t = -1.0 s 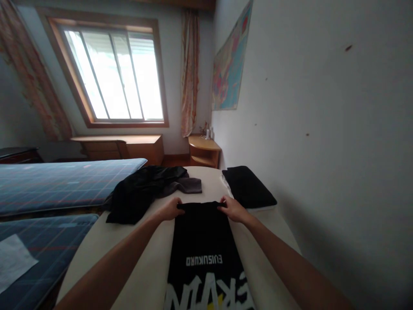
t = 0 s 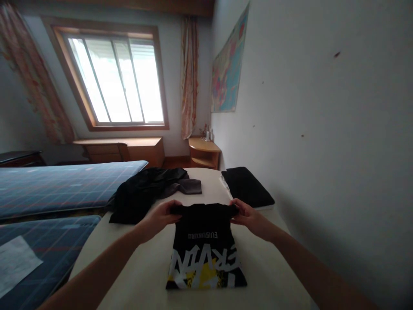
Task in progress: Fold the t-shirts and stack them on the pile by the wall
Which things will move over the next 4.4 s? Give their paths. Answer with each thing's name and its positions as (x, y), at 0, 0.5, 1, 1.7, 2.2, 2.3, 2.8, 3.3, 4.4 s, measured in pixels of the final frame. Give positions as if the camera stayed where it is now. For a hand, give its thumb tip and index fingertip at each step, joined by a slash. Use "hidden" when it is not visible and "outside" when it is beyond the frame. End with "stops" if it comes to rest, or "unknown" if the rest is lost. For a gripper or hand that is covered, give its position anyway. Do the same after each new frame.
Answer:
black t-shirt with yellow and white print: (206, 250) (206, 257) (208, 260) (203, 253) (203, 251) (204, 251) (213, 257) (214, 255) (203, 251)
left hand: (184, 217)/(182, 210) (171, 281)/(179, 269) (168, 291)/(180, 279) (230, 282)/(234, 273) (232, 296)/(238, 270) (238, 297)/(240, 274) (214, 242)/(216, 241) (212, 236)/(213, 235) (226, 272)/(232, 249)
right hand: (230, 214)/(230, 210) (236, 264)/(238, 256) (239, 260)/(229, 226) (232, 242)/(226, 227) (232, 243)/(226, 227) (232, 243)/(226, 227) (228, 239)/(225, 225) (227, 231)/(226, 229) (228, 235)/(221, 223)

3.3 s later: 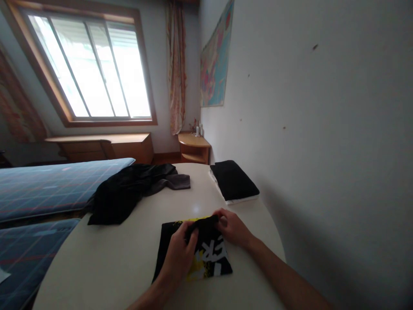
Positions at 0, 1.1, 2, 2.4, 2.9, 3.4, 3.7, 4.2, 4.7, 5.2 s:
black t-shirt with yellow and white print: (201, 246) (189, 244) (190, 256) (192, 254) (196, 243) (215, 184) (231, 175) (234, 179) (235, 177) (233, 180)
left hand: (198, 228)/(199, 227) (212, 262)/(218, 238) (182, 242)/(185, 225) (167, 229)/(172, 225) (175, 216)/(178, 209) (179, 226)/(179, 215) (178, 228)/(178, 215) (178, 228)/(180, 215) (179, 228)/(180, 216) (140, 207)/(138, 197)
right hand: (214, 222)/(213, 220) (215, 226)/(208, 215) (193, 241)/(192, 232) (185, 223)/(188, 221) (196, 219)/(194, 215) (212, 169)/(212, 168) (231, 157)/(233, 157) (235, 163)/(238, 161) (217, 175)/(222, 169) (197, 209)/(198, 201)

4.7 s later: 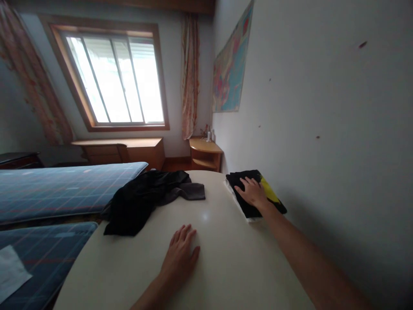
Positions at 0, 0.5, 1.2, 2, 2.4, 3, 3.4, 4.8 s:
black Nike t-shirt: (137, 199) (138, 196) (169, 205) (221, 214) (209, 225) (227, 233) (226, 234) (214, 229)
gray t-shirt: (188, 191) (188, 191) (188, 191) (188, 191) (141, 202) (152, 195) (150, 198) (141, 204)
left hand: (195, 247)/(196, 232) (155, 219)/(152, 208) (187, 240)/(197, 231) (175, 219)/(172, 205) (181, 208)/(178, 193) (159, 186)/(164, 173) (138, 190)/(135, 187) (192, 212)/(192, 198)
right hand: (235, 188)/(240, 180) (214, 226)/(214, 215) (208, 243)/(206, 213) (265, 202)/(272, 198) (213, 234)/(218, 204) (227, 228)/(227, 212) (227, 228)/(228, 218) (225, 210)/(222, 209)

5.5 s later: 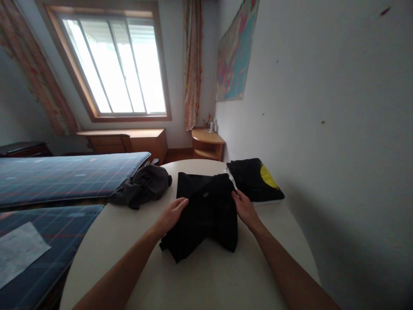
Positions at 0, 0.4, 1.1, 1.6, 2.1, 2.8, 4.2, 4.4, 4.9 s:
black Nike t-shirt: (205, 214) (201, 218) (195, 220) (192, 250) (195, 230) (196, 210) (193, 211) (194, 206) (197, 217)
left hand: (189, 201)/(191, 209) (192, 239)/(198, 212) (180, 209)/(186, 195) (175, 206)/(179, 207) (185, 218)/(181, 199) (193, 223)/(197, 210) (184, 220)/(188, 220) (189, 217)/(192, 219) (184, 216)/(184, 204)
right hand: (230, 191)/(226, 191) (210, 219)/(213, 200) (213, 211)/(216, 190) (223, 222)/(210, 211) (212, 221)/(213, 206) (222, 211)/(216, 203) (227, 207)/(222, 203) (242, 191)/(239, 192) (217, 212)/(215, 193)

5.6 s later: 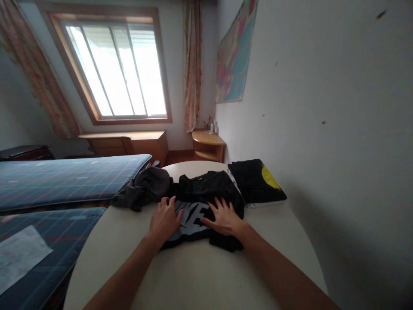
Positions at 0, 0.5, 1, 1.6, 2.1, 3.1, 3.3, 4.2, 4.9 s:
black Nike t-shirt: (199, 209) (197, 191) (196, 192) (201, 201) (204, 204) (198, 220) (199, 224) (207, 237) (206, 250)
left hand: (180, 209)/(175, 197) (176, 211)/(176, 201) (156, 188)/(150, 185) (170, 198)/(169, 195) (191, 227)/(194, 222) (178, 219)/(182, 206) (182, 221)/(189, 205) (216, 277)/(224, 255) (189, 234)/(189, 215)
right hand: (200, 219)/(207, 201) (201, 193)/(202, 186) (220, 211)/(214, 207) (235, 194)/(232, 185) (238, 198)/(232, 194) (235, 198)/(227, 221) (225, 212)/(229, 231) (232, 258)/(230, 253) (223, 222)/(220, 213)

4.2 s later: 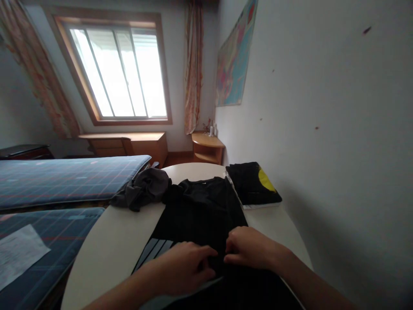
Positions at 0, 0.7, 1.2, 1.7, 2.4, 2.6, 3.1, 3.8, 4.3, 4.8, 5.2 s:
black Nike t-shirt: (203, 237) (202, 250) (192, 253) (192, 255) (194, 257) (194, 257) (193, 255) (193, 254) (192, 253) (190, 255) (187, 254)
left hand: (210, 275)/(219, 255) (186, 234)/(186, 216) (166, 229)/(158, 223) (195, 222)/(193, 209) (203, 222)/(204, 211) (207, 225)/(209, 212) (199, 205)/(192, 195) (208, 214)/(208, 202) (212, 217)/(214, 208) (207, 204)/(209, 196) (202, 201)/(203, 201)
right hand: (227, 258)/(225, 253) (219, 223)/(216, 214) (237, 191)/(236, 188) (219, 202)/(219, 188) (217, 224)/(215, 213) (220, 218)/(220, 210) (224, 217)/(223, 208) (233, 217)/(238, 222) (230, 219)/(230, 212) (216, 234)/(209, 214) (215, 241)/(216, 231)

